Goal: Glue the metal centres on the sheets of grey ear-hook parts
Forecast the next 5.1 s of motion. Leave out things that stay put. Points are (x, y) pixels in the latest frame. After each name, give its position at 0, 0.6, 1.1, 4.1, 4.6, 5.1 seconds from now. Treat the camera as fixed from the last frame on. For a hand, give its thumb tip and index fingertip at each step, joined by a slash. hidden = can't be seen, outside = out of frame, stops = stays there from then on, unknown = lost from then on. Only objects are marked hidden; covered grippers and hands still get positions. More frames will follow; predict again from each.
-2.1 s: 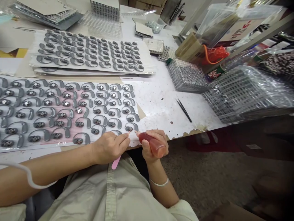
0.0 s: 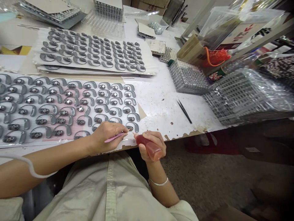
red glue bottle: (149, 147) (148, 147) (171, 139) (165, 110) stops
pink tweezers: (115, 137) (115, 137) (113, 135) outside outside outside
pink-tinted sheet of grey ear-hook parts: (68, 110) (68, 110) (68, 110) (61, 108) (59, 107) (60, 111)
left hand: (125, 133)/(129, 133) (126, 133)/(129, 134) (125, 131)/(128, 131) outside outside outside
right hand: (140, 143)/(144, 135) (138, 142)/(143, 135) (178, 137)/(167, 131) (140, 115)/(144, 114) (142, 115)/(142, 115) (146, 114)/(143, 114)

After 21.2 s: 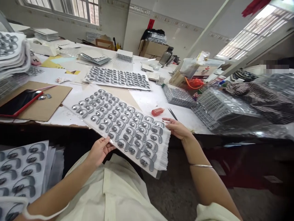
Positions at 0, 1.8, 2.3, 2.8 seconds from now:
red glue bottle: (158, 112) (150, 85) (113, 87) (116, 87)
white sheet of grey ear-hook parts: (122, 126) (126, 104) stops
left hand: (112, 137)/(113, 138) (144, 124)/(146, 126) (72, 99)/(71, 99) (82, 100)/(82, 100)
right hand: (165, 126)/(162, 120) (142, 87)/(139, 89) (112, 86)/(111, 91) (115, 87)/(114, 90)

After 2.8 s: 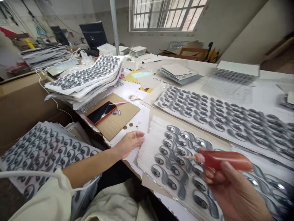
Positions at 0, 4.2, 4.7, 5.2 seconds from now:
red glue bottle: (224, 161) hidden (291, 176) outside
pink tweezers: (120, 103) (121, 103) (120, 104) (130, 101)
left hand: (145, 139)/(145, 136) (123, 106)/(122, 101) (120, 107)/(119, 102) (132, 101)/(130, 98)

